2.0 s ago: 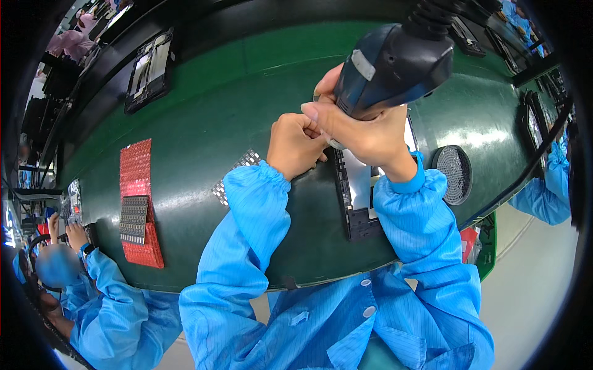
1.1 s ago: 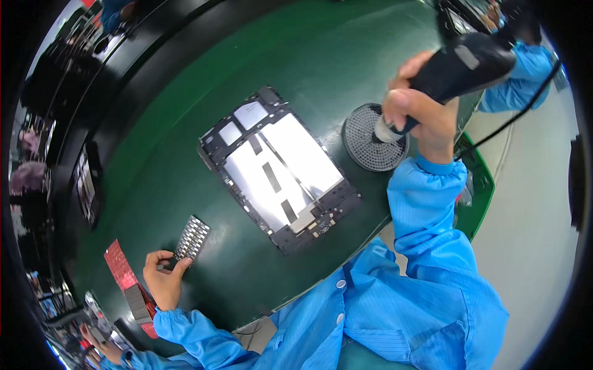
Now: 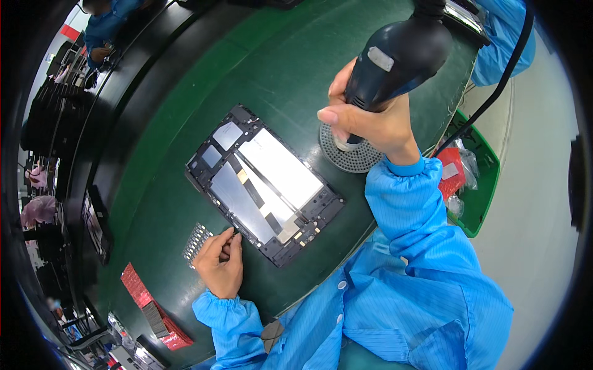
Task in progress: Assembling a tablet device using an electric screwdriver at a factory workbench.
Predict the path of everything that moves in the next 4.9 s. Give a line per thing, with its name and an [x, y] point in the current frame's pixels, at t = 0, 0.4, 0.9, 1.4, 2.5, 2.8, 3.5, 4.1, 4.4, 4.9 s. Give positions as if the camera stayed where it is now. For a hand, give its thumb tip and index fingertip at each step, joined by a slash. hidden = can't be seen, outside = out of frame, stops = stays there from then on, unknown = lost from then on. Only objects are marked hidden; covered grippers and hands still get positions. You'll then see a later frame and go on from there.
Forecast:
black electric screwdriver: [391, 69] [391, 76] [385, 75] [221, 105] [157, 143] [158, 143] [152, 147] [117, 170] [126, 166] [122, 166]
left hand: [236, 239]/[230, 233] [240, 239]/[235, 232] [208, 246]/[203, 243] [252, 238]/[247, 234] [230, 237]/[231, 227] [232, 238]/[233, 227] [217, 235]/[208, 224] [127, 194]/[84, 174] [123, 189]/[88, 167] [118, 191]/[87, 169]
right hand: [320, 116]/[334, 89] [323, 113]/[336, 86] [321, 117]/[331, 87] [186, 170]/[182, 139] [148, 186]/[147, 173] [150, 184]/[150, 172] [153, 205]/[146, 186] [147, 210]/[144, 193] [149, 207]/[154, 190] [149, 206]/[155, 187]

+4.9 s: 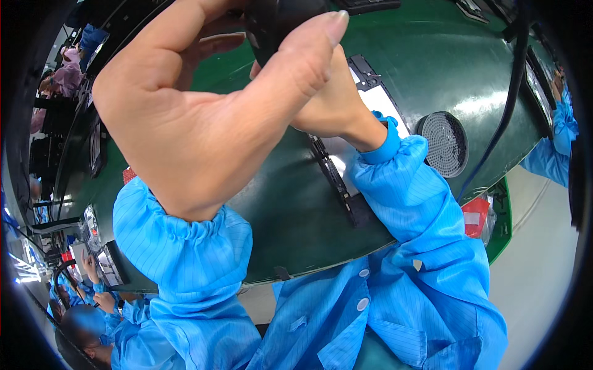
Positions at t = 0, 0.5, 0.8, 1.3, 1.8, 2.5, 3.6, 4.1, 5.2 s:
black electric screwdriver: [283, 23] [281, 36] [278, 35] [273, 34] [272, 27] [468, 39] [398, 96] [376, 93] [507, 96]
open tablet chassis: [347, 150] [347, 150] [347, 150] [347, 150] [347, 150] [350, 133] [200, 38] stops
open tablet chassis: outside outside outside outside outside outside outside [290, 4] [351, 139]
left hand: [315, 33]/outside [327, 38]/[274, 0] [319, 39]/[270, 6] [308, 43]/[253, 6] [327, 47]/[276, 4] [381, 219]/[381, 197] [283, 34]/[289, 22] [269, 43]/[269, 21] [346, 227]/[356, 210]
right hand: [253, 92]/[274, 76] [255, 96]/[267, 74] [256, 96]/[266, 73] [263, 95]/[273, 71] [264, 94]/[275, 79] [422, 4]/outside [355, 126]/[366, 102] [361, 128]/[378, 106] [469, 85]/[478, 81]

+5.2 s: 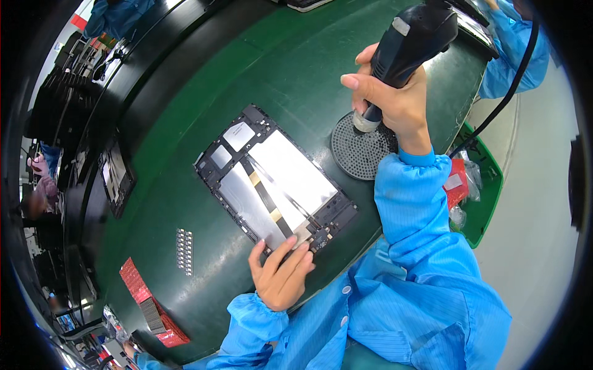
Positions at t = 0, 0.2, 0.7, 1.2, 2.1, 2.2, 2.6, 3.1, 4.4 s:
black electric screwdriver: [400, 57] [397, 57] [392, 58] [286, 86] [172, 145] [169, 147] [169, 152] [303, 55] [405, 66]
strip of small metal parts: [184, 252] [184, 252] [184, 252] [184, 252] [184, 252] [184, 252] [184, 252] [192, 245] [199, 232]
left hand: [305, 263]/[302, 247] [277, 256]/[278, 252] [238, 244]/[232, 241] [230, 199]/[227, 196] [233, 193]/[231, 194] [233, 192]/[231, 193] [229, 194]/[229, 193] [195, 265]/[179, 263] [238, 237]/[233, 232]
right hand: [346, 78]/[357, 64] [341, 80]/[353, 65] [337, 85]/[346, 65] [228, 143]/[224, 95] [162, 195]/[155, 172] [161, 197]/[155, 176] [167, 206]/[157, 187] [246, 111]/[251, 73] [340, 98]/[353, 73]

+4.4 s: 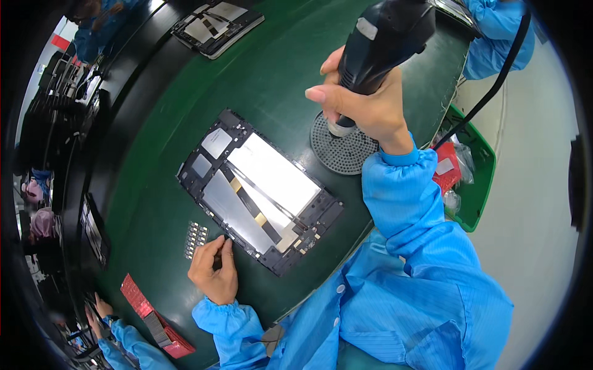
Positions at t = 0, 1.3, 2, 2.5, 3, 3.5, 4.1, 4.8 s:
black electric screwdriver: [378, 54] [148, 146] [140, 144] [293, 117] [270, 172] [276, 156] [407, 37] [370, 43]
open tablet chassis: [259, 191] [259, 191] [251, 206] [155, 170] [106, 165] stops
open tablet chassis: [218, 26] [218, 26] [218, 26] [218, 26] [218, 26] [174, 65] [246, 182] [258, 184]
left hand: [227, 245]/[222, 240] [197, 236]/[193, 235] [286, 258]/[283, 243] [206, 204]/[187, 190] [171, 139]/[168, 116] [168, 98]/[161, 81] [291, 260]/[256, 230] [246, 219]/[246, 210]
right hand: [311, 95]/[322, 67] [152, 207]/[141, 182] [135, 192]/[124, 160] [236, 170]/[239, 128] [233, 223]/[235, 197] [240, 209]/[244, 186] [327, 74]/[342, 41] [311, 83]/[322, 66]

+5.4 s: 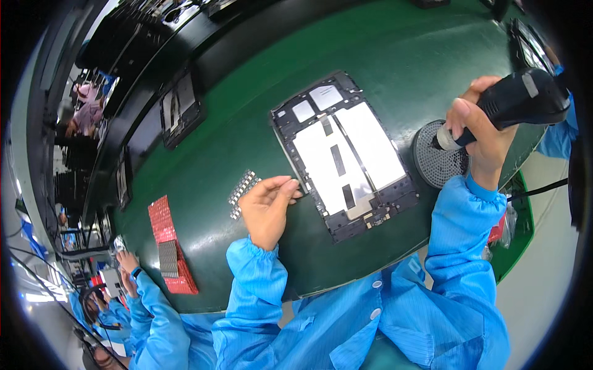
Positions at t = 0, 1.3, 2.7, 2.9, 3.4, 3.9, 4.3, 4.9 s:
black electric screwdriver: [505, 106] [302, 61] [290, 67] [287, 69] [278, 81] [271, 89] [270, 88] [444, 43]
strip of small metal parts: [242, 191] [242, 191] [242, 191] [242, 191] [242, 191] [247, 190] [258, 197] [248, 195]
left hand: [288, 181]/[286, 177] [299, 146]/[295, 147] unknown
right hand: [458, 102]/[472, 81] [252, 120]/[255, 94] [244, 127]/[244, 102] [243, 127]/[244, 103] [242, 138]/[240, 113] [235, 160]/[235, 116] [232, 139]/[248, 123] [356, 84]/[377, 51]

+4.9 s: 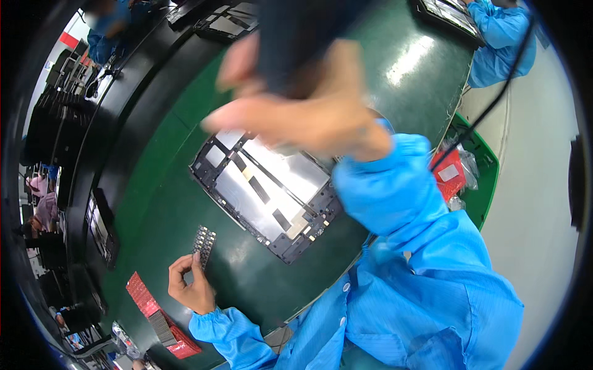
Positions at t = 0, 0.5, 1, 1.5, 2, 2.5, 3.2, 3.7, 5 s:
black electric screwdriver: [301, 42] [422, 77] [420, 83] [348, 118] [182, 148] [176, 156] [191, 165] [274, 135] [285, 161]
strip of small metal parts: [203, 246] hidden hidden hidden [184, 284] [184, 284] [184, 284] [184, 284] hidden
open tablet chassis: [267, 185] [267, 185] [267, 185] [267, 185] [267, 185] [267, 185] [285, 199] [222, 185] [125, 159]
open tablet chassis: [227, 20] [227, 20] [227, 20] [227, 20] [227, 20] [227, 20] [227, 20] [227, 20] [171, 73]
left hand: [197, 257]/[194, 261] [204, 183]/[201, 183] [212, 167]/[211, 170] [207, 200]/[203, 199] [186, 223]/[183, 220] [176, 231]/[173, 224] [322, 269]/[317, 250] [276, 236]/[258, 218] [173, 115]/[167, 104]
right hand: [227, 125]/[236, 85] [356, 111]/[368, 78] [351, 116]/[364, 86] [311, 145]/[301, 81] [177, 204]/[163, 178] [174, 206]/[169, 182] [191, 216]/[174, 191] [234, 177]/[234, 131] [257, 203]/[256, 176]

